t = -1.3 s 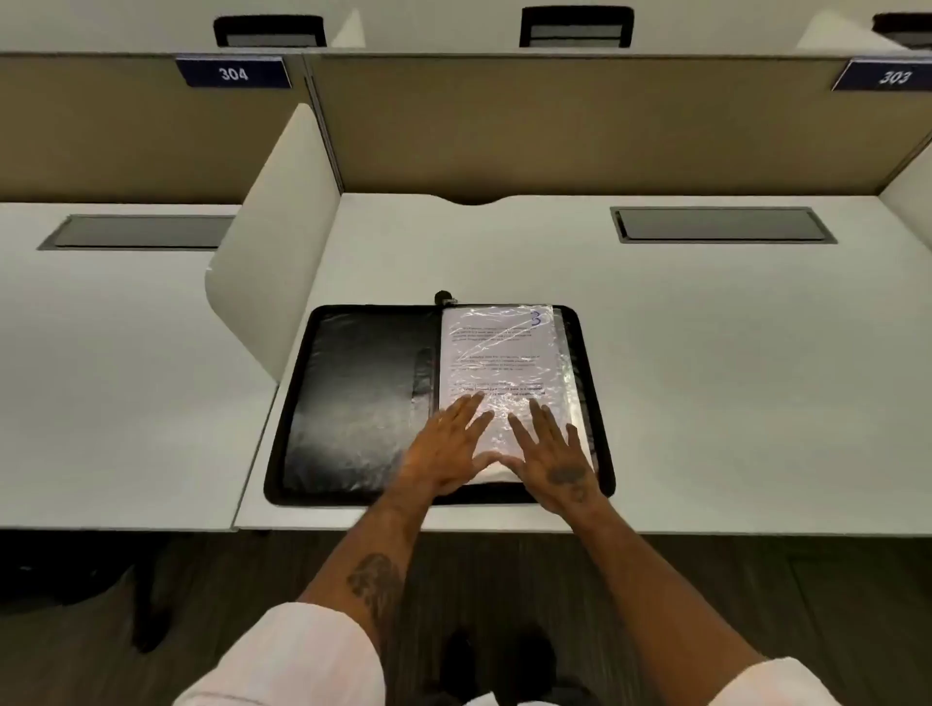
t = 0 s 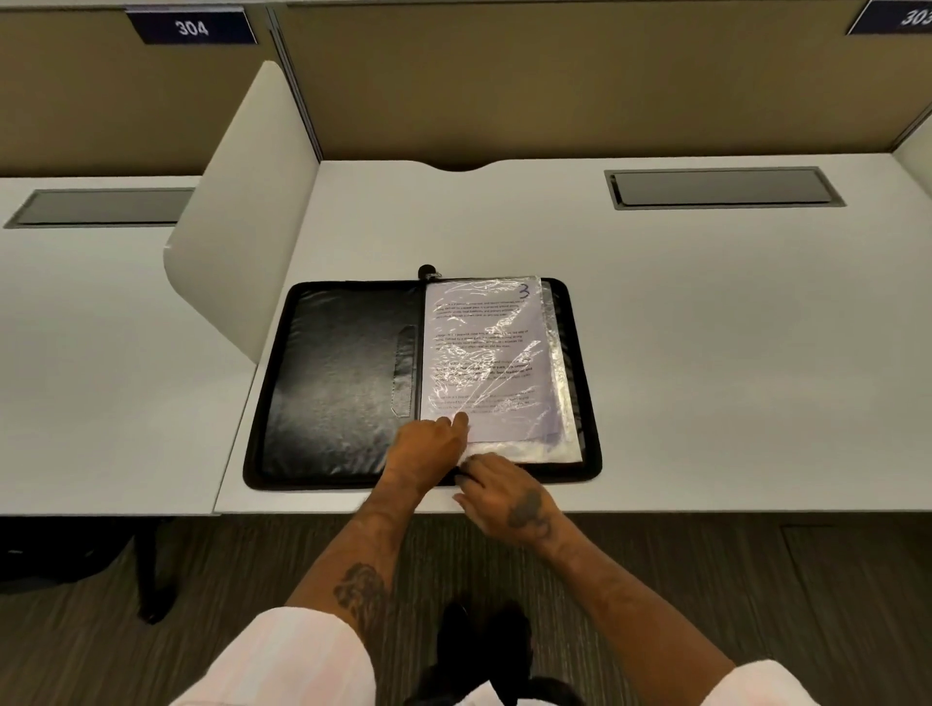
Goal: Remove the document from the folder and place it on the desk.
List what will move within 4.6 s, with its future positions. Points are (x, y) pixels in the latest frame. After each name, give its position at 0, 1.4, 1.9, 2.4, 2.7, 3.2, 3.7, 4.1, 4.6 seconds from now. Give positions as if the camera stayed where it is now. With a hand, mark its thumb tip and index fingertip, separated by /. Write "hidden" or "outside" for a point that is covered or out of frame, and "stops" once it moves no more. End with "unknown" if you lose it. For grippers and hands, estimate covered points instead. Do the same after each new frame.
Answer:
printed sheet numbered 3: (489, 361) (497, 413) (487, 416) (397, 576) (427, 547) (658, 366) (678, 386) (672, 408) (672, 408)
clear plastic sleeve: (492, 367) (494, 380) (488, 375) (421, 370) (357, 344) (347, 387) (352, 378) (345, 383) (345, 383)
left hand: (452, 448)/(445, 435) (485, 431)/(473, 430) (491, 420)/(474, 425) (402, 403)/(394, 414) (315, 413)/(322, 425) (288, 453)/(289, 446) (283, 461)/(276, 466) (441, 433)/(434, 411) (474, 459)/(459, 439)
right hand: (457, 497)/(461, 480) (523, 481)/(527, 500) (495, 470)/(502, 472) (411, 543)/(439, 570) (500, 420)/(521, 459) (712, 406)/(715, 399) (710, 438)/(742, 456) (503, 462)/(503, 448) (515, 465)/(515, 456)

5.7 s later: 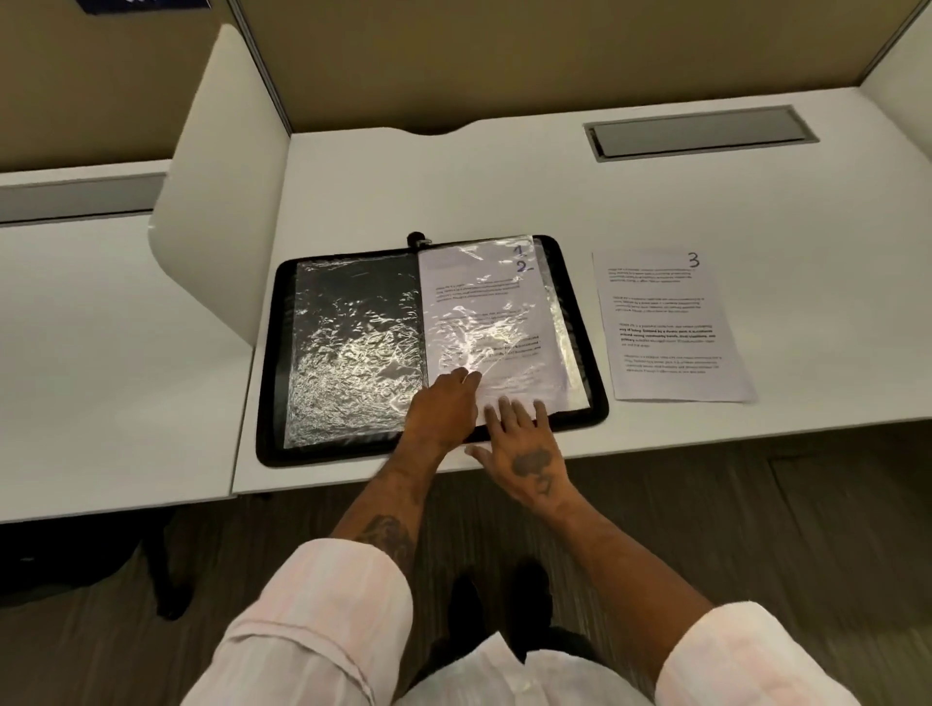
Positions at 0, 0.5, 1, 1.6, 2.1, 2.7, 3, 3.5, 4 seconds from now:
printed sheet numbered 2: (492, 335) (494, 370) (494, 382) (501, 441) (635, 218) (666, 324) (672, 333) stops
printed sheet numbered 1: (481, 250) (481, 250) (481, 250) (481, 250) (481, 250) (481, 250) (481, 250) (481, 250) (490, 314)
clear plastic sleeve: (489, 326) (490, 326) (489, 328) (430, 308) (355, 345) (353, 349) stops
left hand: (471, 400)/(474, 373) (480, 383)/(476, 377) (480, 364)/(474, 350) (396, 350)/(401, 366) (312, 415)/(315, 408) (289, 427)/(278, 409) (336, 427)/(326, 396) (492, 424)/(476, 403) (477, 394)/(475, 398)
right hand: (471, 444)/(496, 412) (529, 435)/(540, 471) (500, 427)/(503, 439) (535, 405)/(560, 435) (724, 267)/(717, 274) (685, 367)/(691, 378) (580, 383)/(596, 413) (527, 408)/(534, 399) (522, 392)/(530, 387)

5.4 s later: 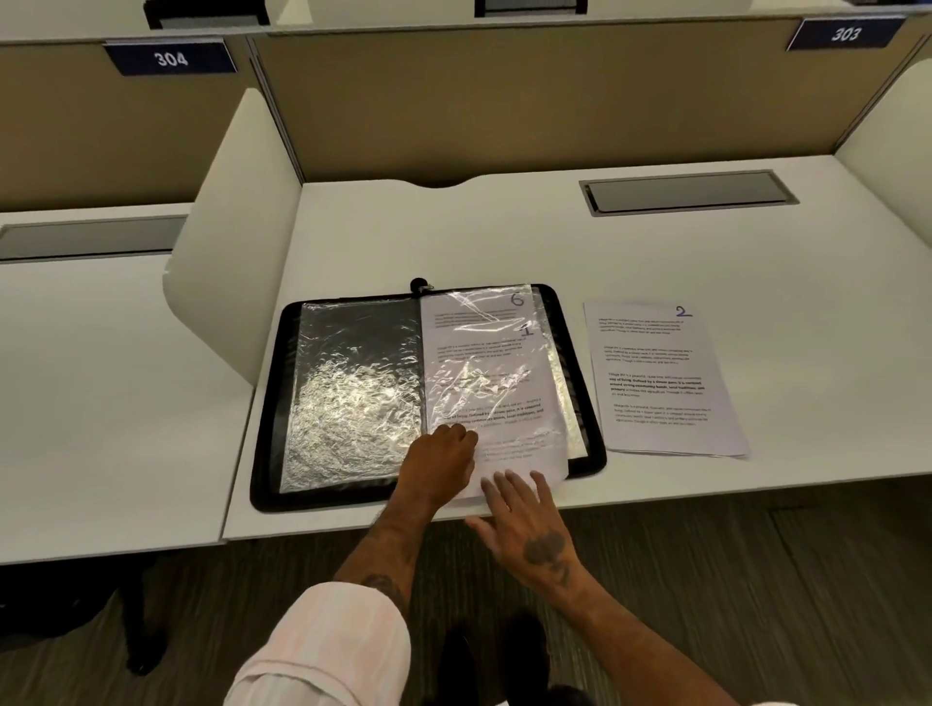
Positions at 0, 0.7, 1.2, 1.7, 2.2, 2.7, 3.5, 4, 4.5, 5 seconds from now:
printed sheet numbered 1: (495, 408) (494, 407) (472, 485) (553, 480) (689, 301) (656, 376) (657, 386) stops
printed sheet numbered 6: (478, 306) (478, 306) (478, 306) (478, 306) (478, 306) (478, 306) (478, 306) (478, 306) (490, 367) (497, 409)
clear plastic sleeve: (488, 371) (487, 374) (462, 350) (398, 353) (354, 400) (358, 394) (347, 400) stops
left hand: (466, 463)/(463, 453) (473, 431)/(461, 437) (455, 411)/(447, 409) (350, 414)/(359, 436) (282, 450)/(301, 460) (294, 470)/(274, 444) (452, 447)/(447, 416) (477, 446)/(472, 441) (463, 441)/(463, 435) (467, 456)/(464, 451)
right hand: (472, 515)/(491, 492) (508, 460)/(514, 466) (463, 492)/(481, 506) (602, 344)/(642, 390) (744, 349)/(736, 350) (698, 428)/(701, 431) (490, 458)/(502, 457) (518, 485)/(518, 437) (462, 486)/(483, 431) (488, 516)/(499, 516)

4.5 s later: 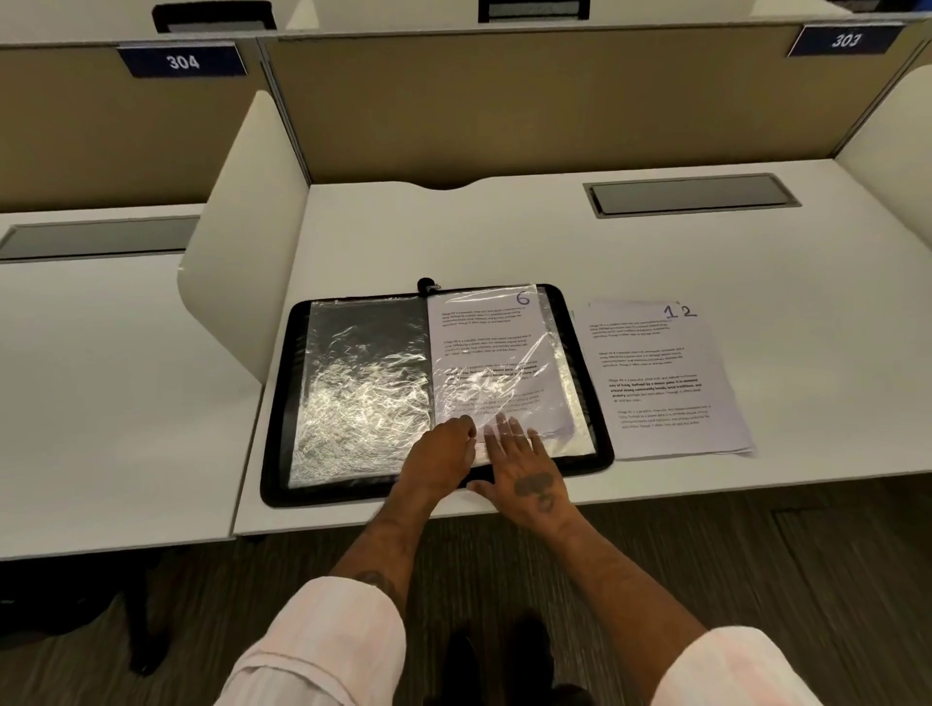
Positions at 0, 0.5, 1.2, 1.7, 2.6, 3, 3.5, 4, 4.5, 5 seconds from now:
printed sheet numbered 6: (498, 365) (506, 407) (498, 390) (493, 384) (446, 551) (549, 355) (665, 360) (667, 379) stops
clear plastic sleeve: (499, 373) (499, 376) (495, 382) (490, 375) (402, 369) (360, 391) stops
left hand: (472, 438)/(471, 433) (475, 453)/(473, 449) (455, 438)/(452, 445) (444, 443)/(441, 452) (354, 434)/(352, 440) (301, 461)/(306, 471) (295, 477)/(297, 462) (353, 460)/(342, 430) (497, 461)/(487, 436) (478, 427)/(474, 435)
right hand: (471, 483)/(491, 428) (497, 512)/(508, 512) (518, 457)/(517, 479) (526, 449)/(528, 471) (518, 449)/(499, 495) (640, 301)/(633, 310) (716, 398)/(703, 412) (687, 424)/(700, 453) (504, 469)/(509, 436) (518, 452)/(518, 425)

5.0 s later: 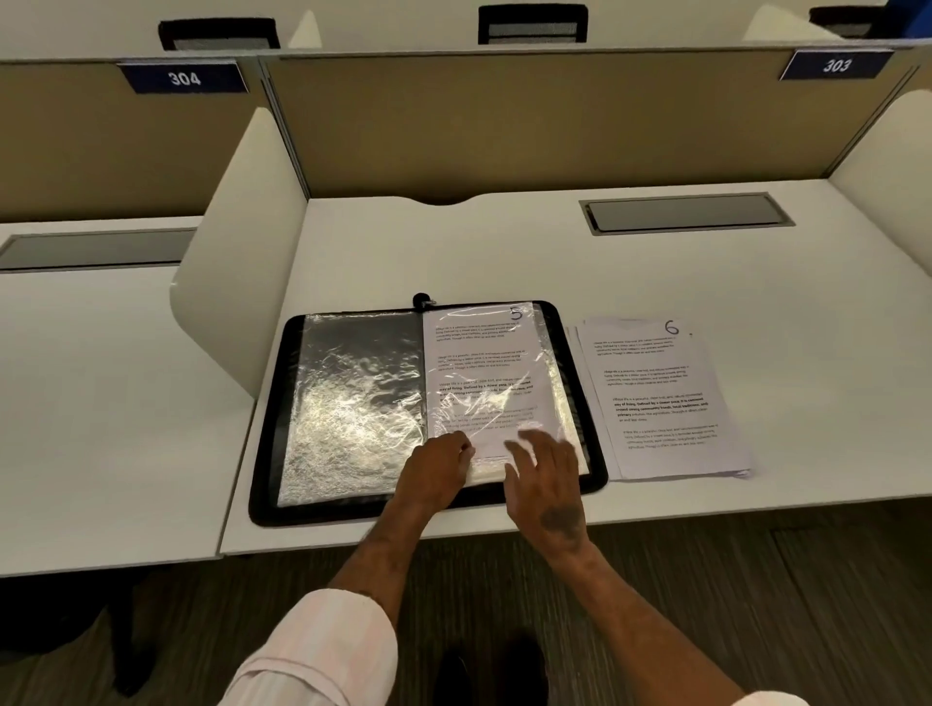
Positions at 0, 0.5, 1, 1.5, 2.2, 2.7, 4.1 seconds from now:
printed sheet numbered 5: (491, 381) (494, 386) (495, 412) (489, 409) (442, 444) (427, 455) (658, 394)
clear plastic sleeve: (495, 390) (495, 389) (493, 391) (488, 390) (457, 376) (318, 415) (343, 416)
left hand: (470, 446)/(466, 454) (471, 457)/(470, 435) (467, 447)/(464, 451) (454, 438)/(451, 445) (443, 412)/(441, 416) (311, 455)/(315, 452) (339, 459)/(336, 435)
right hand: (510, 472)/(510, 444) (457, 493)/(481, 451) (502, 506)/(509, 535) (498, 473)/(495, 489) (435, 503)/(459, 508) (454, 389)/(500, 420) (592, 424)/(615, 400)

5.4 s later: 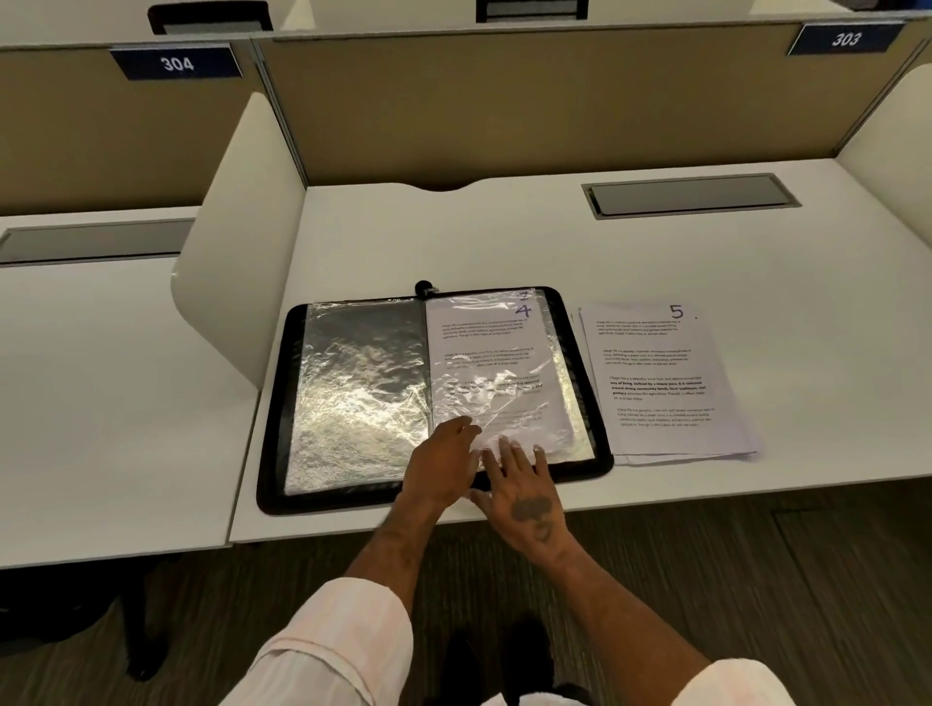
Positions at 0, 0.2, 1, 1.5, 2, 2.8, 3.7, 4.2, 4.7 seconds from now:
printed sheet numbered 4: (498, 378) (502, 409) (502, 404) (461, 434) (447, 509) (679, 357) (674, 372) stops
clear plastic sleeve: (499, 377) (498, 378) (496, 378) (471, 346) (367, 328) (358, 393) stops
left hand: (478, 447)/(478, 422) (483, 457)/(481, 427) (474, 442)/(469, 440) (462, 412)/(450, 391) (327, 411)/(323, 409) (305, 467)/(305, 463) (476, 453)/(463, 420) (484, 448)/(475, 440) (476, 442)/(463, 447)
right hand: (469, 481)/(493, 465) (474, 513)/(496, 500) (514, 460)/(515, 470) (460, 473)/(480, 479) (488, 495)/(524, 494) (695, 405)/(691, 407) (496, 470)/(505, 434) (511, 470)/(529, 415) (465, 513)/(474, 469)

